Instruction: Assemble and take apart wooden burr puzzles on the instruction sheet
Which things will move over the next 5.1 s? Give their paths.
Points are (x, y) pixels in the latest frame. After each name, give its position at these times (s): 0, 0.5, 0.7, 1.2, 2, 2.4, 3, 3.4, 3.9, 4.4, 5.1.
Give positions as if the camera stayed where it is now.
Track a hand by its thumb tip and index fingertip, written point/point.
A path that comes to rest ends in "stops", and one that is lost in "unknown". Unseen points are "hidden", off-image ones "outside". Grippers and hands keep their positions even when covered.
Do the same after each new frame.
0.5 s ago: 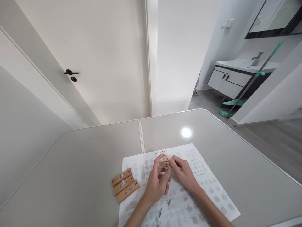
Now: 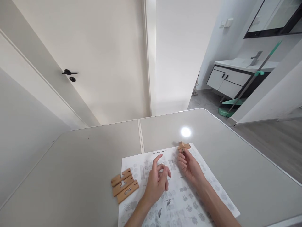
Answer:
flat notched wooden slat: (121, 177) (121, 177) (121, 177) (115, 180) (121, 178) (127, 181) (148, 167) (149, 165) (145, 163) (152, 166) (154, 167)
flat notched wooden slat: (123, 185) (123, 185) (123, 185) (115, 190) (123, 186) (129, 190) (150, 176) (150, 174) (151, 173) (151, 173) hidden
flat wooden slat with closed slot: (128, 191) (128, 191) (128, 191) (128, 192) (128, 193) (135, 195) (156, 180) (156, 182) (156, 168) (161, 158) (160, 162)
left hand: (167, 167)/(164, 156) (168, 167)/(166, 158) (169, 168)/(168, 159) (143, 190)/(144, 180) (118, 201)/(111, 181) (126, 202)/(118, 182) (149, 188)/(143, 169) (145, 169)/(145, 167) (143, 166)/(143, 170) (151, 170)/(150, 175) (157, 168)/(156, 174)
right hand: (184, 148)/(183, 152) (186, 147)/(184, 151) (180, 149)/(179, 155) (168, 158)/(169, 164) (167, 160)/(169, 165) (166, 160)/(169, 166) (157, 184)/(159, 178) (156, 188)/(156, 180) (159, 172)/(161, 175) (162, 166)/(158, 156) (163, 170)/(157, 155)

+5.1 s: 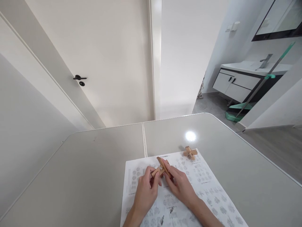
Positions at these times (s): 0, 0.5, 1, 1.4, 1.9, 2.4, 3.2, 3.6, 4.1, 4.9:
flat notched wooden slat: (157, 172) (160, 167) (144, 164) (142, 164) (154, 184) (164, 199) (163, 186) (162, 187) (161, 186) (164, 166)
flat notched wooden slat: hidden hidden (155, 179) (155, 178) (166, 164) (163, 182) (163, 177) (162, 178) (157, 180) (164, 167)
flat wooden slat with closed slot: (164, 167) (160, 169) (144, 166) (142, 166) (151, 184) (158, 198) (156, 187) (157, 185) (159, 184) (164, 166)
left hand: (160, 173)/(159, 179) (158, 170)/(159, 176) (143, 168)/(143, 173) (139, 166)/(141, 172) (147, 175)/(147, 185) (157, 184)/(157, 191) (154, 182)/(157, 172) (160, 187)/(159, 170) (167, 204)/(157, 168) (149, 175)/(149, 163)
right hand: (166, 175)/(161, 160) (164, 180)/(163, 159) (162, 180)/(156, 168) (161, 180)/(157, 177) (171, 164)/(165, 165) (167, 176)/(164, 181) (167, 174)/(163, 177) (166, 173)/(163, 177) (163, 176)/(161, 179) (169, 170)/(169, 179)

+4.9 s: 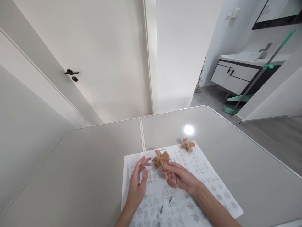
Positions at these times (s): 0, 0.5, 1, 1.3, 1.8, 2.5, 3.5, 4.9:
flat notched wooden slat: (161, 160) (178, 147) stops
flat notched wooden slat: (161, 160) (178, 147) stops
flat wooden slat with closed slot: (161, 160) (178, 147) stops
left hand: (146, 169)/(146, 158) (147, 167)/(149, 165) (150, 169)/(153, 171) (148, 168)/(150, 170) (127, 150)/(129, 151) (127, 156)/(117, 163) stops
right hand: (165, 164)/(166, 172) (177, 149)/(176, 150) (167, 158)/(168, 161) (167, 158)/(168, 161) (166, 158)/(166, 161) (166, 156)/(166, 160) (178, 154)/(182, 168) (202, 147)/(199, 145)

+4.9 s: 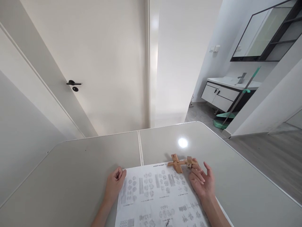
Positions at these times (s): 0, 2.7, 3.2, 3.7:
pale notched wooden block: (191, 163) hidden (173, 216) (164, 210)

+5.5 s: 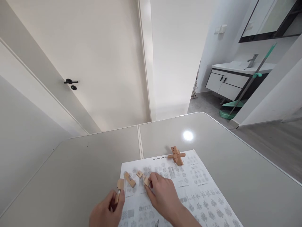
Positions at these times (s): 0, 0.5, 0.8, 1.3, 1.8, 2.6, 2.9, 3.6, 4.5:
flat notched wooden slat: (177, 156) (177, 156) (177, 156) (177, 156) (176, 155) (166, 169) (165, 170) stops
flat notched wooden slat: (177, 156) (177, 156) (177, 156) (177, 156) (176, 155) (168, 173) (167, 174) (168, 175) (169, 172)
flat wooden slat with closed slot: (177, 156) (177, 156) (177, 156) (177, 156) (176, 155) (166, 168) (165, 169) (166, 170) (166, 167)
pale notched wooden block: (143, 178) (132, 178) stops
left hand: (124, 194)/(111, 211) (127, 192)/(116, 203) (118, 179)/(111, 187) (111, 165)/(108, 170) (111, 165)/(108, 171) (158, 162)/(164, 159) (159, 162)/(166, 163) (160, 163)/(164, 163) (176, 177)/(164, 158)
right hand: (150, 184)/(150, 187) (140, 184)/(138, 181) (148, 183)/(143, 181) (188, 151)/(187, 153) (182, 152)/(181, 156) (176, 169)/(177, 169) (174, 172)/(174, 170) (173, 165)/(172, 170) (173, 163)/(170, 165)

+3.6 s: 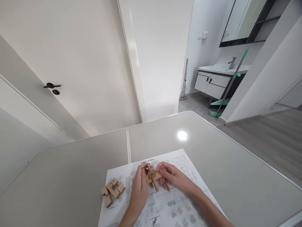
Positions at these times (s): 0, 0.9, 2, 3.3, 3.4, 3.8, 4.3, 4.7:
flat notched wooden slat: (152, 177) (151, 177) (152, 177) (151, 175) (150, 175) (144, 167) (143, 168) (147, 169)
flat notched wooden slat: (154, 180) (156, 177) (158, 177) (161, 174) (162, 173) (163, 160) (161, 167) (160, 168)
left hand: (145, 167)/(151, 167) (162, 182)/(151, 162) (163, 184)/(153, 162) (155, 173)/(156, 177) (153, 173)/(154, 176) (147, 168)/(147, 171) (146, 168)/(147, 169) (147, 171)/(148, 176)
right hand: (158, 168)/(158, 174) (159, 167)/(156, 169) (159, 168)/(157, 171) (157, 172)/(157, 169) (158, 170)/(157, 168) (163, 165)/(161, 160) (164, 170)/(158, 164) (163, 171)/(158, 165)

